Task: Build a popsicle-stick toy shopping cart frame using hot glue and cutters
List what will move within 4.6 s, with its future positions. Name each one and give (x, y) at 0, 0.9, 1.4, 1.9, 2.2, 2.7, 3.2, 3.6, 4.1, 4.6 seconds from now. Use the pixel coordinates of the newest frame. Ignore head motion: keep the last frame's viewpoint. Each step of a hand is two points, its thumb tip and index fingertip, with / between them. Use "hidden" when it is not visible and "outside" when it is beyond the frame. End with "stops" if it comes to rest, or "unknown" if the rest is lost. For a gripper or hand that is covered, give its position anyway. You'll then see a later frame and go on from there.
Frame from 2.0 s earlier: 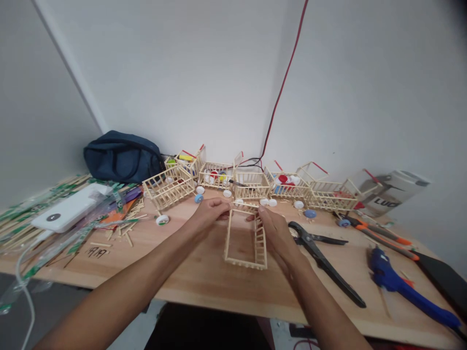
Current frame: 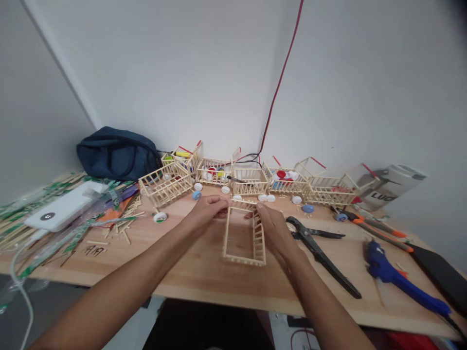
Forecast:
wooden stick cart frame: (244, 232) (244, 232) (245, 232) (245, 233) (245, 233) (246, 231) (250, 227) (253, 221) (255, 219) (247, 220)
left hand: (233, 203)/(230, 207) (233, 204)/(229, 208) (234, 204)/(229, 207) (236, 204)/(230, 208) (236, 203)/(231, 207) (236, 202)/(234, 201) (240, 207)/(239, 197) (240, 216)/(242, 191) (240, 221)/(241, 196) (240, 217)/(237, 191)
right hand: (260, 204)/(249, 219) (259, 204)/(249, 219) (260, 204)/(250, 219) (260, 204)/(250, 219) (261, 204)/(250, 219) (264, 205)/(250, 206) (272, 213)/(259, 194) (277, 224)/(268, 195) (278, 225)/(271, 198) (276, 221)/(263, 196)

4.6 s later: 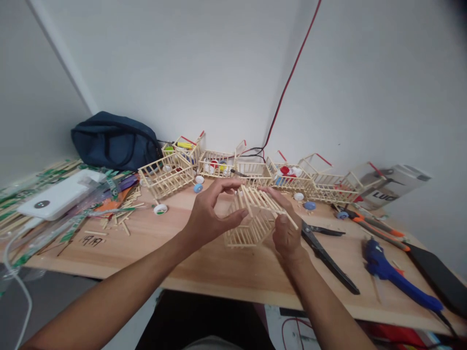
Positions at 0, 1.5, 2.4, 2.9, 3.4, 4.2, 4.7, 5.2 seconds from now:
wooden stick cart frame: (253, 215) (262, 219) (256, 222) (249, 221) (241, 211) (230, 211) (240, 218) (243, 223)
left hand: (246, 212)/(244, 185) (245, 213)/(248, 193) (244, 203)/(241, 192) (233, 190)/(232, 195) (222, 187)/(228, 189) (220, 185)/(223, 186) (226, 190)/(226, 193) (231, 193)/(230, 198)
right hand: (282, 217)/(271, 191) (286, 219)/(281, 190) (278, 206)/(265, 191) (281, 196)/(258, 194) (257, 216)/(258, 228) unknown

